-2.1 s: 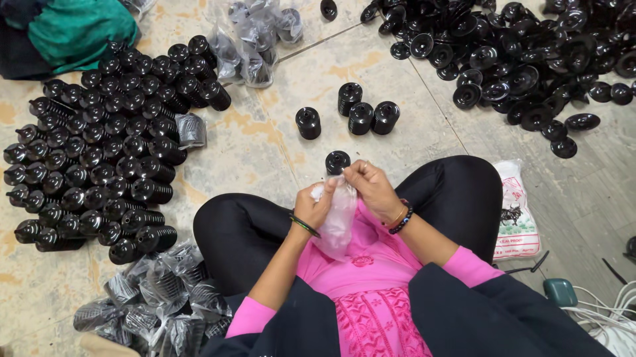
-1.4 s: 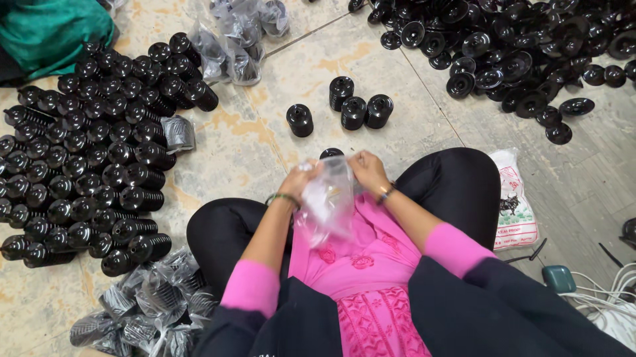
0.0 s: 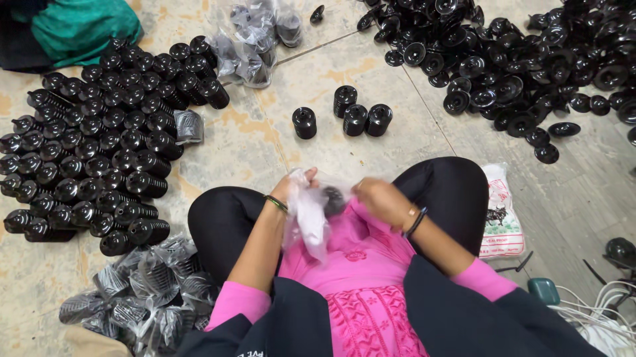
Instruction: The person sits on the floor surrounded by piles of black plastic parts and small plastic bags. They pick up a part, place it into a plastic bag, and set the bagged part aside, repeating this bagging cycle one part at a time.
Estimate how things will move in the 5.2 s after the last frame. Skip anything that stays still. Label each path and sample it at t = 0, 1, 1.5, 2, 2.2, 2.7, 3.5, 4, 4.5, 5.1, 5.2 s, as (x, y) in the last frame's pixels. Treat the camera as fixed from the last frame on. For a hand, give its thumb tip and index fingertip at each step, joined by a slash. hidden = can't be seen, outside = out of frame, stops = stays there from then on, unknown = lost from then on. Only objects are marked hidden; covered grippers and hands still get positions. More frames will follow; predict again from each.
stack of black plastic discs: (333, 200) (341, 214) (343, 236) (342, 224) (346, 225) (334, 215) (345, 217) (333, 209) (339, 215) (346, 232) (346, 229)
bunch of clear plastic bags: (308, 218) (329, 243) (321, 250) (322, 247) (323, 245) (315, 244) (334, 247) (318, 241) (288, 223) (283, 234) (283, 238)
clear plastic bag: (332, 198) (340, 213) (340, 231) (341, 221) (343, 221) (333, 211) (343, 214) (331, 206) (336, 214) (342, 229) (342, 227)
left hand: (316, 170)/(315, 180) (337, 209)/(331, 212) (337, 213)/(331, 215) (336, 213)/(329, 216) (327, 203)/(326, 206) (318, 205)/(309, 210) (344, 212)/(334, 215) (331, 219)/(329, 215) (327, 220)/(325, 220) (332, 232)/(334, 227) (333, 230)/(331, 227)
right hand: (355, 197)/(351, 194) (343, 214)/(341, 210) (348, 231)/(346, 228) (349, 223)/(350, 217) (345, 217)/(344, 203) (354, 205)/(357, 206) (351, 215)/(346, 204) (339, 218)/(332, 209) (336, 220)/(338, 216) (342, 223)/(343, 221) (344, 225)/(346, 223)

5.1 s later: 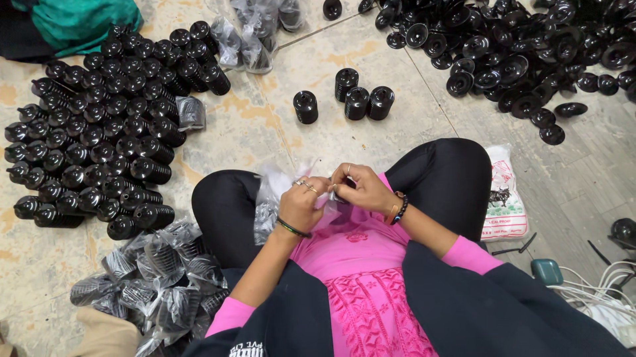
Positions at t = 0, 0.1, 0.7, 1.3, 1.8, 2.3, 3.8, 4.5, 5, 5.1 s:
stack of black plastic discs: (337, 193) (337, 191) (324, 178) hidden hidden hidden hidden hidden hidden hidden
stack of black plastic discs: (380, 103) (380, 103) (380, 103) (378, 105) (326, 150) (326, 150) (331, 180) (335, 167) (325, 169) (340, 174)
bunch of clear plastic bags: (276, 196) (277, 201) (311, 218) (188, 295) (306, 165) (322, 182) (300, 203) (310, 203) (314, 191) (305, 212)
clear plastic bag: (335, 193) (335, 192) (324, 179) hidden hidden hidden hidden hidden hidden hidden
left hand: (324, 196)/(326, 190) (326, 195)/(324, 191) (312, 181)/(309, 178) (182, 265)/(188, 258) (305, 123)/(301, 131) (319, 144)/(321, 159) (316, 161)/(321, 165) (325, 149)/(323, 154) (309, 140)/(315, 146) (332, 162)/(331, 166)
right hand: (335, 188)/(336, 187) (337, 190)/(339, 188) (328, 183)/(334, 180) (371, 117)/(383, 85) (325, 138)/(321, 122) (338, 139)/(337, 146) (337, 134)/(337, 133) (338, 157)/(340, 152) (341, 177)/(343, 171) (342, 165)/(344, 161)

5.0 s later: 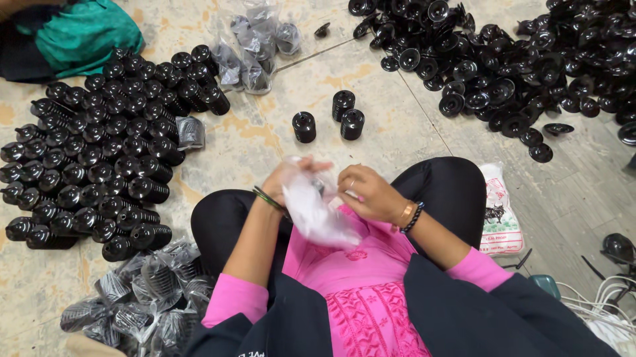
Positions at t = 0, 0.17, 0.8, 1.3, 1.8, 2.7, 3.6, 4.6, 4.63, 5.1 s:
stack of black plastic discs: (324, 188) (339, 194) (339, 210) (334, 216) (333, 189) (321, 173) (311, 171) (343, 208) (342, 208) (337, 207)
bunch of clear plastic bags: (313, 210) (305, 231) (319, 220) (313, 226) (317, 225) (332, 228) (335, 217) (322, 233) (321, 231) (292, 195)
clear plastic bag: (325, 188) (338, 193) (337, 207) (333, 213) (332, 191) (321, 175) (312, 172) (341, 206) stops
left hand: (308, 160)/(314, 166) (331, 182)/(330, 185) (327, 188)/(322, 190) (330, 190)/(322, 193) (330, 191)/(324, 192) (317, 180)/(318, 184) (316, 174)/(318, 178) (339, 199)/(331, 199) (339, 197)/(330, 197) (332, 195)/(326, 195)
right hand: (340, 196)/(343, 191) (341, 185)/(343, 181) (331, 192)/(335, 190) (337, 197)/(335, 197) (338, 195)/(340, 188) (330, 196)/(330, 189) (334, 189)/(332, 174) (342, 186)/(344, 187) (343, 186)/(344, 187) (342, 194)/(339, 189)

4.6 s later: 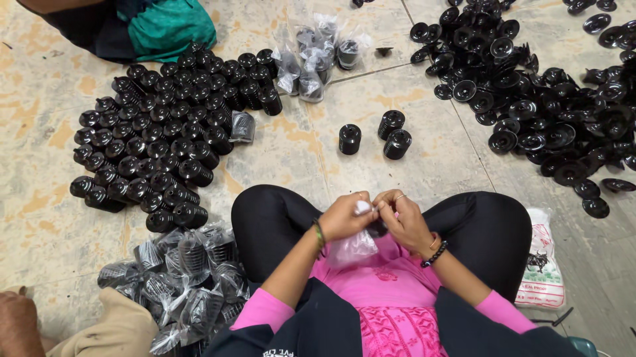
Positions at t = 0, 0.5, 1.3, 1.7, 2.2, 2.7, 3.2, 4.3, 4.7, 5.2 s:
stack of black plastic discs: (376, 224) (372, 222) (376, 225) (385, 206) (342, 195) (348, 186) (346, 192) hidden hidden hidden
stack of black plastic discs: (397, 144) (397, 144) (397, 144) (397, 144) (397, 144) (397, 144) (397, 144) (368, 175) stops
bunch of clear plastic bags: (351, 243) (330, 202) (331, 199) (370, 236) (327, 223) (344, 229) (337, 218) (321, 233) (362, 216) (364, 204)
clear plastic bag: (376, 222) (372, 220) (376, 223) (383, 205) (343, 196) (347, 187) (346, 192) hidden hidden hidden
left hand: (375, 213)/(366, 211) (369, 209)/(364, 209) (372, 215)/(369, 212) (365, 191)/(362, 193) (328, 190)/(323, 194) (331, 189)/(328, 192) (340, 189)/(333, 193) (332, 182)/(335, 183) (359, 175)/(359, 173) (363, 182)/(362, 178)
right hand: (381, 203)/(382, 204) (379, 210)/(377, 206) (379, 213)/(380, 212) (379, 199)/(381, 192) (375, 190)/(378, 188) (351, 193)/(354, 188) (357, 189)/(363, 190) (363, 169)/(377, 161) (375, 180)/(373, 180) (370, 185)/(368, 186)

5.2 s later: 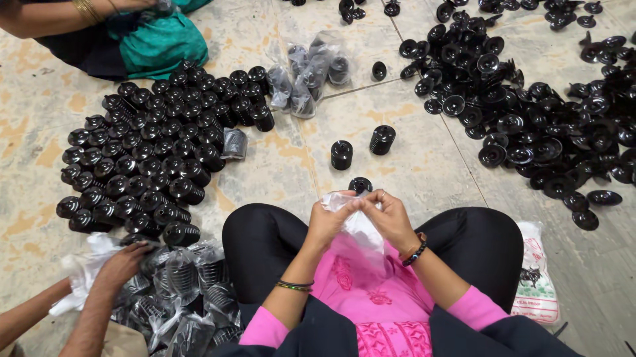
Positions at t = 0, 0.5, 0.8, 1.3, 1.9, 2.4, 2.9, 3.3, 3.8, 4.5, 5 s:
stack of black plastic discs: (360, 188) (360, 188) (360, 188) (360, 188) (360, 188) (362, 197) (367, 217) (367, 221) (390, 241) (376, 236) (375, 241)
bunch of clear plastic bags: (356, 222) (356, 209) (357, 217) (347, 258) (334, 250) (348, 232) (327, 226) (336, 252) (348, 279) (331, 255) (340, 251)
clear plastic bag: (364, 226) (364, 211) (365, 217) (354, 254) (354, 239) (358, 205) (363, 224) (366, 224) (385, 246) (370, 238) (370, 242)
left hand: (354, 200)/(353, 195) (353, 182)/(343, 185) (353, 179)/(351, 193) (350, 207)/(347, 225) (342, 205)/(345, 212) (347, 194)/(345, 194) (351, 193)/(350, 196) (355, 207)/(351, 217) (376, 242)/(370, 241) (371, 230)/(357, 233) (370, 228)/(362, 226)
right hand: (361, 202)/(359, 203) (374, 184)/(371, 181) (376, 184)/(375, 182) (371, 209)/(370, 214) (373, 207)/(378, 212) (368, 188)/(368, 189) (382, 196)/(384, 204) (392, 220)/(396, 221) (384, 228)/(386, 226) (366, 241)/(362, 232) (372, 231)/(368, 229)

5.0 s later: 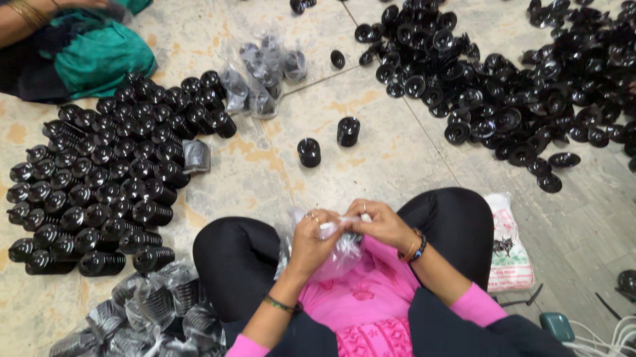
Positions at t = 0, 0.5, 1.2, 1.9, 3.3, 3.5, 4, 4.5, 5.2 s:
stack of black plastic discs: (349, 241) (352, 239) (350, 230) (349, 212) (337, 208) (333, 205) (341, 210) (334, 215) (345, 215)
bunch of clear plastic bags: (318, 253) (329, 249) (285, 228) (329, 236) (329, 245) (329, 246) (328, 252) (322, 251) (339, 258)
clear plastic bag: (348, 239) (350, 235) (348, 227) (347, 211) (338, 207) (334, 206) (340, 211) (334, 215) (345, 215)
left hand: (345, 226)/(337, 224) (346, 215)/(338, 214) (337, 223)/(336, 213) (340, 202)/(329, 206) (331, 205)/(321, 210) (328, 205)/(323, 210) (331, 210)/(324, 214) (322, 211)/(324, 215) (342, 216)/(338, 218)
right hand: (348, 227)/(345, 225) (349, 211)/(350, 210) (349, 216)/(349, 217) (349, 207)/(348, 202) (349, 202)/(354, 203) (348, 208)/(348, 210) (356, 206)/(356, 208) (357, 222)/(360, 221) (353, 235)/(347, 220)

